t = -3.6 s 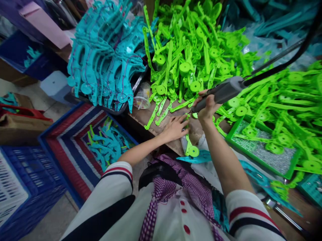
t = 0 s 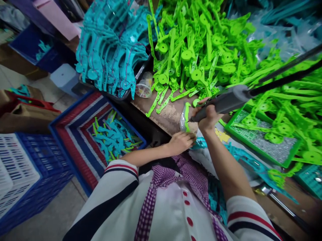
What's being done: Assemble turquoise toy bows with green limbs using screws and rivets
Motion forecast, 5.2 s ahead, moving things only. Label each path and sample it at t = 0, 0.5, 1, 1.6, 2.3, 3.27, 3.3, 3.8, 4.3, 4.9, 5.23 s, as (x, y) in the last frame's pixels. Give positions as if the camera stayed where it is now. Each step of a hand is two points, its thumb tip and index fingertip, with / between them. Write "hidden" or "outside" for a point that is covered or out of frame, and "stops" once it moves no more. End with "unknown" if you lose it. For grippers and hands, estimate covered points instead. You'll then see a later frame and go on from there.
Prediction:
grey electric screwdriver: (224, 102) (202, 98) (215, 100) outside outside (234, 125) (231, 125) (215, 120) (212, 125) outside outside
turquoise toy bow body: (239, 155) (233, 153) (235, 152) (245, 150) (243, 149) (234, 152) (232, 152) (231, 152) (231, 151) (211, 142) (212, 143)
green bow limb: (187, 122) (186, 122) (187, 120) (192, 114) (193, 112) (188, 112) (187, 112) (186, 111) (186, 109) (176, 110) (179, 111)
left hand: (196, 143)/(196, 141) (196, 143)/(195, 141) (195, 143)/(194, 141) (196, 134)/(195, 132) (197, 134)/(196, 132) (193, 130)/(195, 131) (193, 130)/(195, 130) (191, 127)/(196, 128) (193, 128)/(194, 128) (177, 125)/(179, 124) (177, 124)/(181, 123)
right hand: (208, 105)/(202, 105) (187, 105)/(189, 108) (200, 101)/(198, 103) (306, 112)/(285, 114) (310, 116)/(285, 119) (213, 130)/(204, 121) (209, 129)/(201, 121) (199, 122)/(194, 118) (193, 125)/(193, 119) (275, 124)/(278, 123) (254, 150)/(266, 143)

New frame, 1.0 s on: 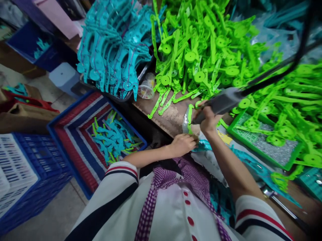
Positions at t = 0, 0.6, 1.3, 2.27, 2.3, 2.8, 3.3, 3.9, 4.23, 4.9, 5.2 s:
grey electric screwdriver: (221, 104) outside outside (245, 131) (241, 131) (222, 125) (219, 129) outside outside stops
turquoise toy bow body: (241, 157) (236, 153) (235, 152) (237, 154) (235, 153) (235, 153) (234, 153) (212, 144) (213, 145) (231, 153) (231, 153)
green bow limb: (190, 122) (196, 116) (196, 114) (191, 114) (190, 114) (189, 113) (189, 111) (179, 111) (182, 113) (197, 119) (197, 119)
left hand: (197, 146)/(196, 143) (199, 136)/(198, 134) (199, 135)/(198, 133) (195, 132)/(197, 132) (195, 131)/(197, 132) (193, 129)/(198, 130) (195, 130)/(196, 130) (179, 126)/(181, 125) (180, 126)/(183, 125) (187, 146)/(191, 145) (215, 149)/(218, 147)
right hand: (205, 104)/(203, 106) (311, 116)/(289, 118) (314, 120)/(288, 122) (221, 135)/(209, 124) (217, 134)/(206, 124) (205, 126)/(199, 121) (198, 128)/(197, 122) (282, 129)/(284, 128) (258, 154)/(271, 146) (285, 190)/(285, 192) unknown

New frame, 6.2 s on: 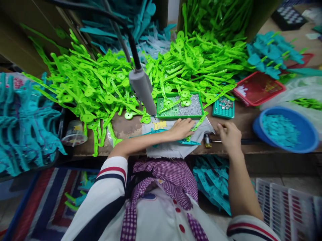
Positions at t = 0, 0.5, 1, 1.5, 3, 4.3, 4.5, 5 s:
green bow limb: (198, 124) (197, 128) (195, 131) (198, 129) stops
left hand: (195, 132)/(196, 125) (203, 110)/(208, 105) (194, 127)/(193, 128) (204, 129)/(208, 127) (200, 129)/(205, 123) (197, 135)/(198, 133) stops
right hand: (217, 124)/(216, 128) (205, 110)/(204, 116) (197, 127)/(194, 127) (207, 126)/(207, 128) (207, 124)/(206, 126) (204, 125)/(203, 126) stops

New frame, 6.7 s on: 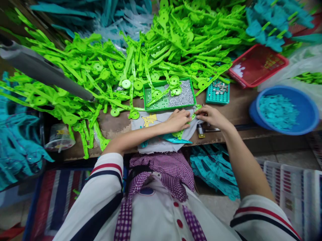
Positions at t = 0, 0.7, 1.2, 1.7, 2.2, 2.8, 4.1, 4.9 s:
green bow limb: (190, 120) (191, 119) (192, 120) (186, 126) stops
left hand: (190, 125)/(190, 123) (193, 120)/(194, 120) (188, 123)/(192, 124) (182, 120)/(184, 121) (180, 118)/(183, 118) (183, 126)/(183, 125) (186, 128)/(184, 126) (186, 128)/(184, 126)
right hand: (195, 118)/(195, 115) (195, 116)/(194, 116) (196, 117)/(194, 116) (192, 117)/(194, 117) (192, 117)/(193, 117) (192, 117)/(193, 117) (193, 122)/(191, 121) (190, 124)/(187, 124)

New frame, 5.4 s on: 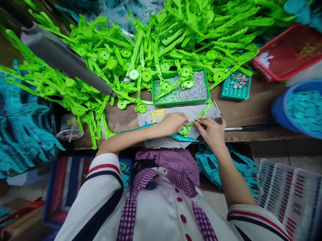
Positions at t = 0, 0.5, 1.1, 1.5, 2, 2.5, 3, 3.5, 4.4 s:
green bow limb: (196, 120) (196, 121) (193, 122) (193, 123) (193, 123) (195, 119) (196, 118) (197, 117) (181, 129)
left hand: (185, 123)/(186, 125) (174, 133)/(183, 131) (172, 128)/(175, 129) (172, 129)/(174, 130) (168, 130)/(173, 130) (168, 129)/(173, 129) (164, 128)/(170, 131) (165, 125)/(169, 131) (157, 117)/(163, 113)
right hand: (195, 121)/(194, 123) (194, 123)/(194, 122) (193, 124)/(195, 122) (189, 124)/(195, 122) (191, 124)/(195, 122) (174, 130)/(174, 129) (173, 131)/(174, 132) (174, 129)/(174, 131) (177, 108)/(177, 109)

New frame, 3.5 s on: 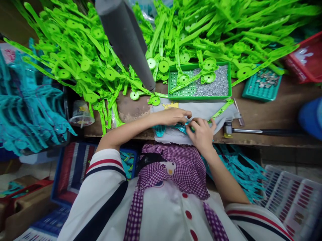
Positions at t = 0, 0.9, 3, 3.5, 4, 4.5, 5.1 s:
green bow limb: (217, 114) (211, 122) stops
slim translucent plastic tool: hidden hidden hidden hidden hidden (128, 87) (123, 116)
left hand: (179, 120)/(182, 127) (172, 111)/(179, 107) (143, 70)/(146, 68) unknown
right hand: (187, 125)/(187, 127) (200, 102)/(197, 103) (171, 134)/(171, 136) (169, 113)/(169, 116) (163, 99)/(163, 102) (209, 131)/(207, 131) (246, 128)/(245, 123)

